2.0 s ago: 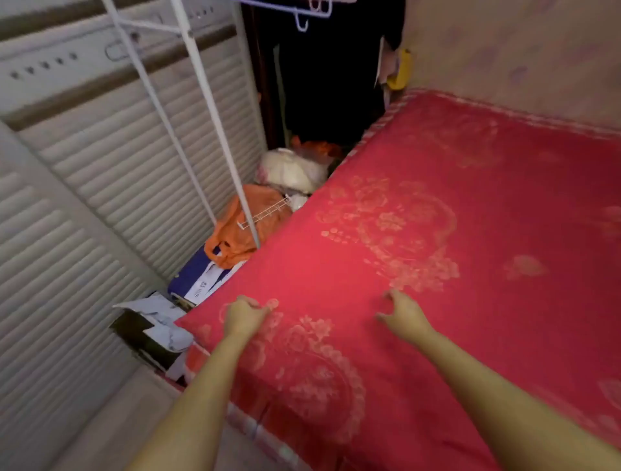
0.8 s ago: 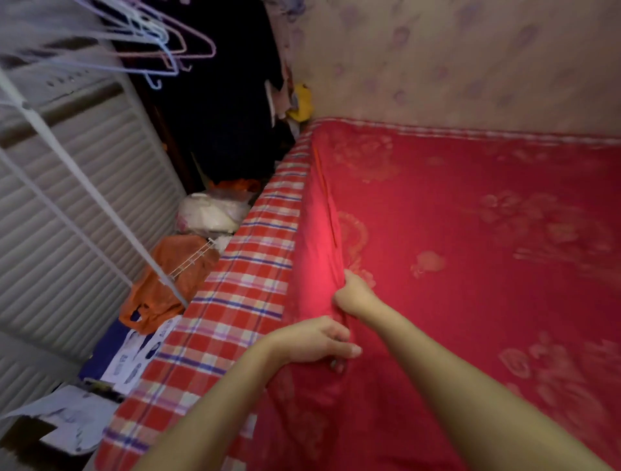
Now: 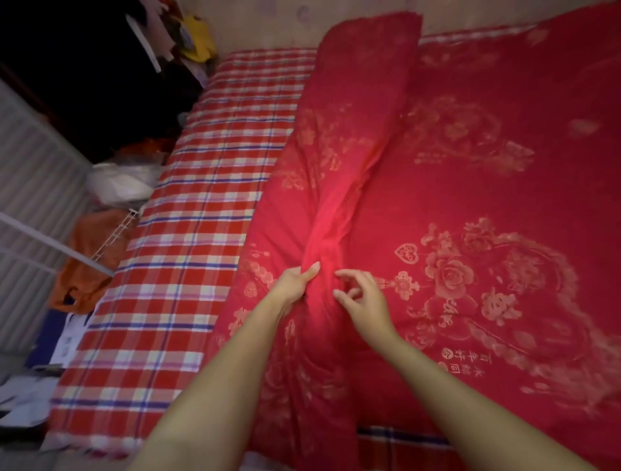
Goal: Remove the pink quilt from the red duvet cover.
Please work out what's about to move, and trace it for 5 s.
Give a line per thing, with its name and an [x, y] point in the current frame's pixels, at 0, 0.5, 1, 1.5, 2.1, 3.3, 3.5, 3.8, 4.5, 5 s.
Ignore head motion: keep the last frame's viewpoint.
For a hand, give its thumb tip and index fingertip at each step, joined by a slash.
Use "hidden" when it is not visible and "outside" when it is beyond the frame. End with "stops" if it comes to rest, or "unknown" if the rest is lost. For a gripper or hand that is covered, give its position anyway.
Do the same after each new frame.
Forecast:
red duvet cover: [446, 214] [445, 216] [434, 211] [437, 211] [454, 193] [563, 219] [565, 224] [556, 215] [534, 214] [524, 210]
left hand: [322, 265]/[325, 272] [331, 284]/[332, 291] [320, 272]/[326, 275] [322, 274]/[333, 279] [302, 215]/[286, 210] [406, 244]/[384, 229] [393, 254]/[387, 257] [387, 251]/[383, 253] stops
right hand: [333, 294]/[335, 274] [347, 304]/[343, 292] [334, 302]/[331, 299] [331, 279]/[336, 297] [307, 254]/[305, 226] [376, 302]/[376, 292] [406, 279]/[411, 287] [449, 242]/[446, 244] [431, 250]/[440, 255] [427, 240]/[432, 246]

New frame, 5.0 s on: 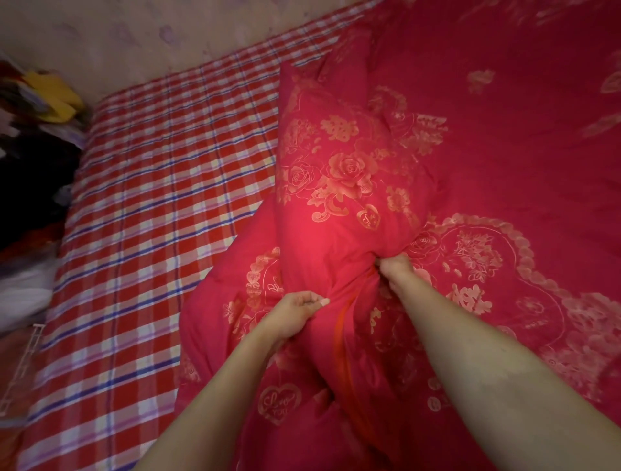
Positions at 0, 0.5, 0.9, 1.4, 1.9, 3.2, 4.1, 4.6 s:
red duvet cover: [456, 189] [463, 193] [463, 194] [455, 196] [461, 200] [616, 162] [620, 246] [606, 234]
left hand: [328, 303]/[326, 310] [331, 296]/[334, 303] [331, 298]/[337, 305] [330, 297]/[336, 305] [340, 277]/[340, 289] [445, 50]/[463, 38] [450, 254]/[448, 273] [342, 224]/[340, 250]
right hand: [371, 258]/[379, 260] [392, 250]/[390, 257] [373, 253]/[385, 260] [383, 246]/[379, 250] [391, 227]/[395, 216] [473, 238]/[471, 240] [429, 403]/[432, 405] outside

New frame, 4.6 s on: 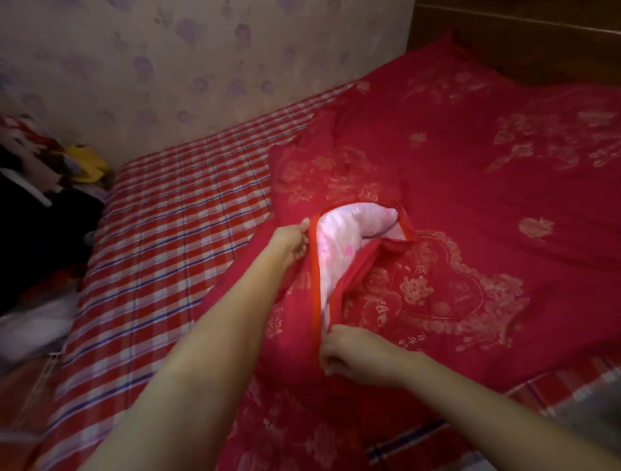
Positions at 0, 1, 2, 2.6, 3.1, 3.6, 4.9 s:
red duvet cover: [437, 204] [420, 220] [417, 207] [426, 208] [428, 214] [434, 212] [388, 239]
pink quilt: [344, 238] [344, 238] [344, 238] [344, 238] [344, 238] [344, 238] [302, 290]
left hand: [310, 220]/[308, 233] [279, 239]/[272, 242] [324, 251]/[326, 257] [333, 244]/[342, 246] [326, 252]/[334, 254] [237, 233]/[245, 231] [275, 359]/[225, 354]
right hand: [327, 369]/[327, 367] [311, 294]/[321, 295] [355, 275]/[346, 272] [332, 281]/[329, 283] [330, 290]/[331, 289] [365, 397]/[371, 399] [246, 324]/[249, 325]

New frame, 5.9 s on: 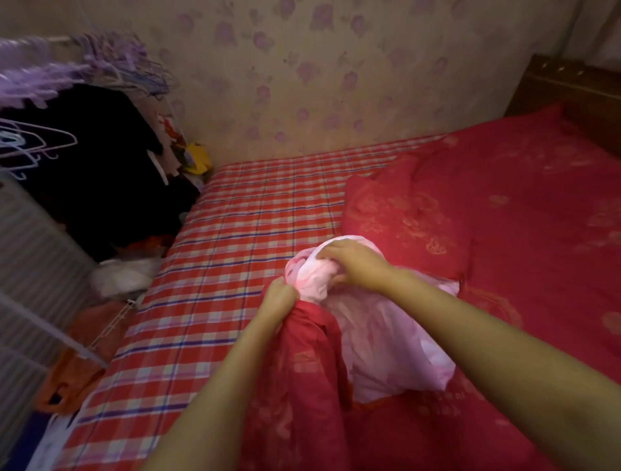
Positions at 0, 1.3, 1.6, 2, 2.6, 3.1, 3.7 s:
red duvet cover: [495, 253] [459, 248] [458, 236] [476, 234] [477, 231] [467, 239] [512, 228]
pink quilt: [383, 325] [352, 362] [346, 363] [346, 354] [388, 316] [394, 298] [424, 329]
left hand: [292, 299]/[299, 288] [279, 301]/[267, 295] [265, 345]/[253, 338] [241, 379]/[236, 372] [249, 334]/[255, 342] [308, 352]/[298, 343] [280, 321]/[257, 293]
right hand: [329, 279]/[319, 261] [292, 316]/[287, 284] [285, 323]/[298, 302] [303, 301]/[314, 282] [463, 270]/[476, 267] [338, 343]/[333, 344] [510, 267]/[518, 263]

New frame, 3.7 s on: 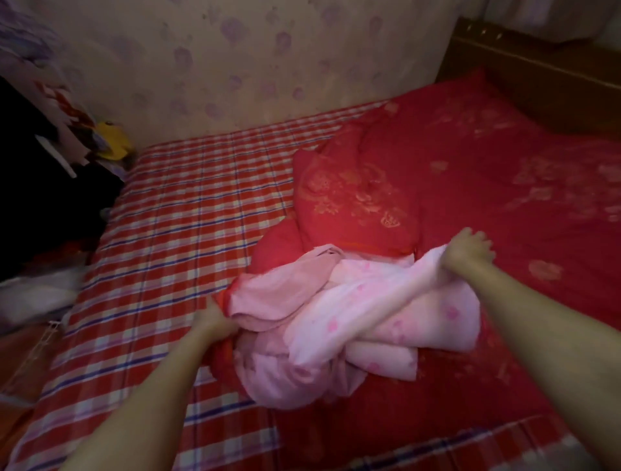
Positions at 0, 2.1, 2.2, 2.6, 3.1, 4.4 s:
red duvet cover: [461, 199] [426, 237] [425, 242] [489, 240] [464, 249] [448, 255]
pink quilt: [388, 311] hidden [288, 267] [270, 247] [288, 324] [257, 321]
right hand: [462, 238]/[467, 233] [283, 352]/[322, 338] [294, 347]/[319, 326] [439, 308]/[454, 296] [339, 391]/[362, 363] [351, 396]/[404, 421]

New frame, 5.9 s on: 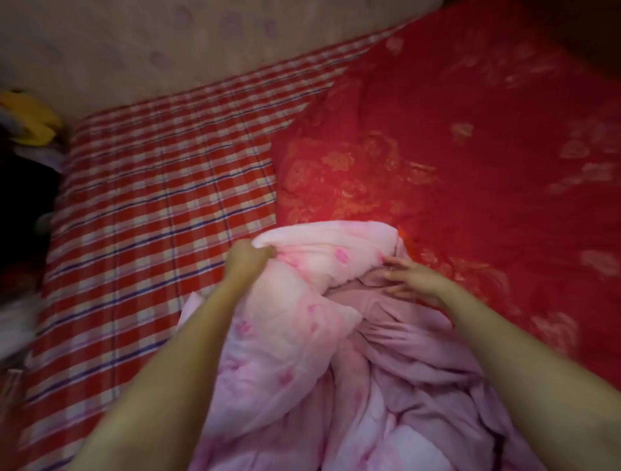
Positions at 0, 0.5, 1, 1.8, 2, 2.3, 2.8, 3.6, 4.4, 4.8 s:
red duvet cover: [475, 185] [354, 170] [314, 179] [277, 134] [281, 115] [345, 82] [355, 92] [390, 86] [411, 71] [410, 86]
pink quilt: [296, 350] [227, 358] [210, 341] [129, 320] [90, 309] [92, 257] [207, 306] [205, 241] [239, 268] [215, 210]
left hand: [262, 254]/[248, 251] [140, 343]/[118, 352] [228, 299]/[193, 300] [128, 228]/[139, 206] [94, 201]/[105, 151] [40, 222]/[47, 188] [206, 254]/[179, 229] [118, 210]/[115, 213] [272, 191]/[264, 188] [148, 145]/[137, 171]
right hand: [380, 272]/[378, 259] [247, 285]/[253, 232] [215, 264]/[219, 228] [169, 199]/[166, 189] [164, 142]/[167, 139] [258, 106]/[258, 113] [206, 190]/[197, 188] [344, 118]/[344, 122] [281, 188]/[265, 152] [317, 111]/[316, 117]

